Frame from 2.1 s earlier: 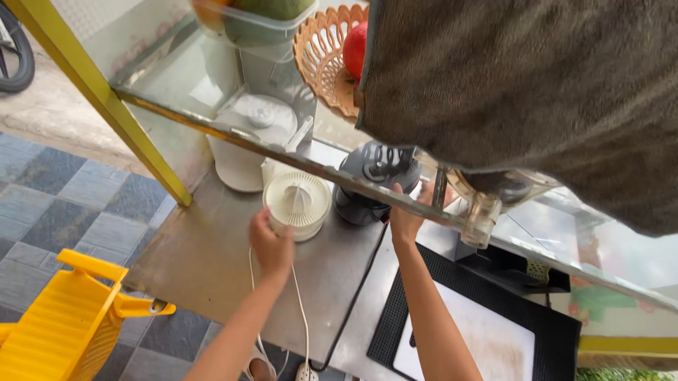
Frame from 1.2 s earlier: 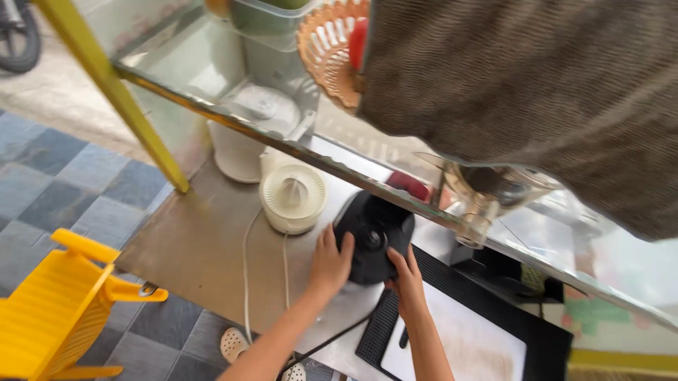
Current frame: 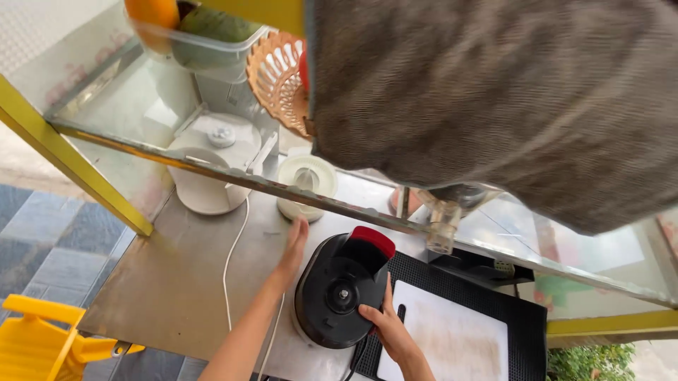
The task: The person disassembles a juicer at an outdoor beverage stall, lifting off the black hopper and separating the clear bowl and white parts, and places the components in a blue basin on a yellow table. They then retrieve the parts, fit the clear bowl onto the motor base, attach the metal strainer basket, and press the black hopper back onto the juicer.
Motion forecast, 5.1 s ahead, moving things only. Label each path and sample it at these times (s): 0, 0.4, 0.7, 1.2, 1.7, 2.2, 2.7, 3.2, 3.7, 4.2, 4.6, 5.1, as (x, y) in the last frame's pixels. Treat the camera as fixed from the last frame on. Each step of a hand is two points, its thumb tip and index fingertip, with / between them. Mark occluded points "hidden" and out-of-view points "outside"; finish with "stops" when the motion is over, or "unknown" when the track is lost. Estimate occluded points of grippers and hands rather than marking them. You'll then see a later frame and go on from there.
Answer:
black juicer motor base with red tab: (341, 293) (325, 310) stops
clear juicer bowl with spout: (453, 201) (453, 201) (453, 201) (488, 214) (473, 352) (421, 333) (445, 358) outside (299, 359) (292, 312) (340, 295) (336, 289)
black and metal strainer basket: (458, 195) (458, 195) (458, 195) (497, 209) (489, 355) (447, 346) (490, 342) stops
left hand: (305, 224)/(302, 222) (291, 267)/(293, 253) (309, 271)/(310, 261) (476, 219)/(427, 178) (464, 380)/(442, 309) (413, 356)/(396, 308) outside/(424, 323) outside/(435, 333) outside/(243, 344) (224, 358)/(232, 288) (302, 329)/(286, 284) (299, 300)/(285, 274)
right hand: (363, 304)/(387, 272) (348, 318)/(369, 273) (462, 258)/(479, 241) (513, 261)/(531, 244) outside (459, 370)/(466, 324) (478, 327)/(498, 305) (487, 340)/(471, 301) (258, 289)/(262, 282) (291, 240)/(286, 227) (375, 297)/(379, 269) (367, 269)/(381, 263)

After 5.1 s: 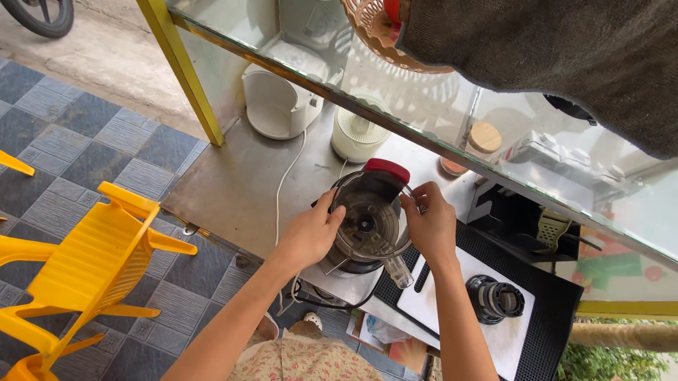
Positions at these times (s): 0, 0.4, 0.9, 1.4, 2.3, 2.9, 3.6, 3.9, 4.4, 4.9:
clear juicer bowl with spout: (371, 217) (377, 224) (368, 223) (375, 223) (376, 248) stops
black and metal strainer basket: (494, 300) (494, 300) (494, 300) (494, 300) (409, 201) (367, 205) (95, 199) (11, 205) outside (92, 236)
left hand: (340, 209)/(330, 192) (346, 202)/(339, 179) (342, 192)/(341, 172) (417, 209)/(424, 191) (380, 202)/(384, 178) (317, 212)/(323, 173) (30, 234)/(10, 198) outside outside outside
right hand: (403, 199)/(416, 199) (413, 213)/(425, 215) (406, 217)/(415, 219) (449, 235)/(465, 227) (441, 247)/(446, 187) (412, 201)/(402, 186) (95, 254)/(24, 175) (22, 253)/outside outside (75, 241)/(54, 212)

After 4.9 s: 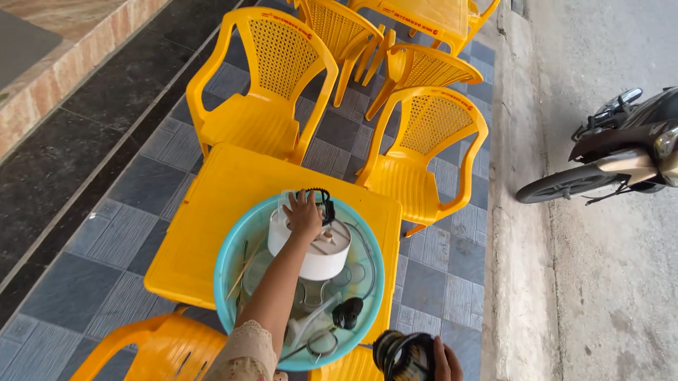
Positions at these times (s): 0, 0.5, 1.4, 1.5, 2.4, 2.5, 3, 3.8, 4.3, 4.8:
black and metal strainer basket: (407, 357) (398, 344) (400, 328) (402, 327) outside outside outside outside outside outside
black plastic wiper frame: (318, 207) (317, 211) (337, 272) (354, 277) outside outside outside outside outside outside
left hand: (320, 211)/(311, 191) (303, 209)/(307, 205) (317, 263)/(326, 264) (336, 283)/(344, 270) outside outside outside outside outside outside
right hand: (411, 371)/(438, 349) (386, 357)/(429, 319) (383, 360)/(438, 307) (387, 361)/(445, 306) outside outside outside outside outside outside

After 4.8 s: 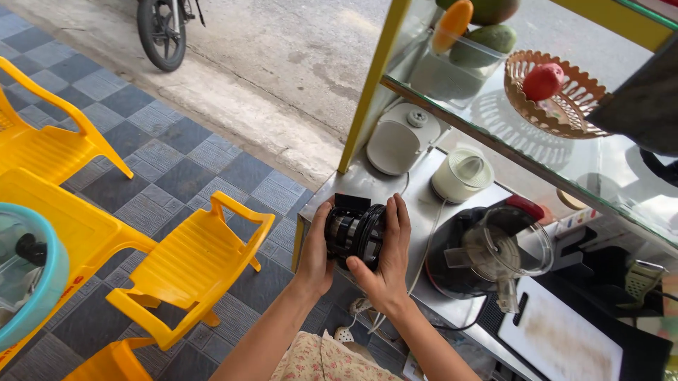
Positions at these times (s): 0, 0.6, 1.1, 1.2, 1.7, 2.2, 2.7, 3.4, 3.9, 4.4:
black and metal strainer basket: (362, 235) (390, 245) (389, 237) (410, 234) (572, 210) (581, 216) (576, 206) (548, 212) (542, 216) (525, 266)
black plastic wiper frame: (343, 228) (358, 239) (369, 240) (386, 237) (502, 218) (515, 232) (519, 229) hidden hidden hidden
left hand: (323, 206)/(345, 197) (346, 208)/(370, 215) (351, 202)/(376, 205) (366, 200)/(388, 207) (469, 204)/(488, 197) (499, 201)/(496, 201) (513, 199)/(509, 194) (501, 209)/(512, 203) (495, 220)/(506, 211) (492, 204)/(495, 197)
right hand: (349, 260)/(392, 199) (360, 290)/(382, 223) (428, 207)/(416, 183) (454, 202)/(436, 185) (542, 245)/(538, 245) (556, 225)/(555, 221) (542, 224)/(543, 223) (538, 231)/(537, 230) (531, 233)/(530, 233) (536, 239)/(545, 232)

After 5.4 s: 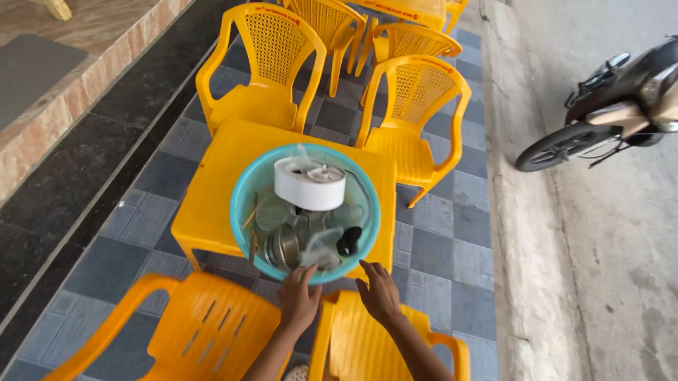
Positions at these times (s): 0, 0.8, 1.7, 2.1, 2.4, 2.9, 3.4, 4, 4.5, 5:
black juicer auger: (350, 241) (344, 244) outside hidden outside outside outside outside stops
left hand: (323, 284)/(318, 263) (319, 284)/(313, 268) outside unknown
right hand: (362, 280)/(365, 260) (352, 256)/(349, 241) outside unknown

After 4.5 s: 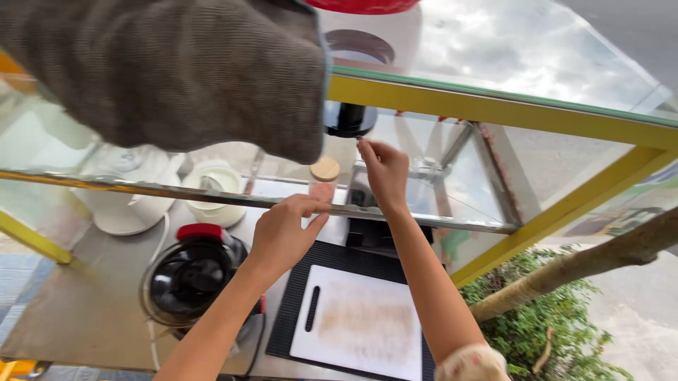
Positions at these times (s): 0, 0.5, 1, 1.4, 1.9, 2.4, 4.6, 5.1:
black juicer hopper: (349, 116) (337, 127) (350, 224) (256, 234) (249, 228) (252, 231) hidden hidden
left hand: (322, 220)/(322, 212) (340, 193)/(336, 177) (305, 238)/(290, 222) (216, 289)/(190, 280) (210, 277)/(178, 276) (209, 285)/(176, 286) outside outside
right hand: (359, 144)/(359, 141) (327, 117)/(344, 102) (378, 201)/(371, 191) (241, 227)/(245, 207) (256, 210)/(257, 195) (297, 234)/(299, 218) (120, 295)/(113, 265) outside

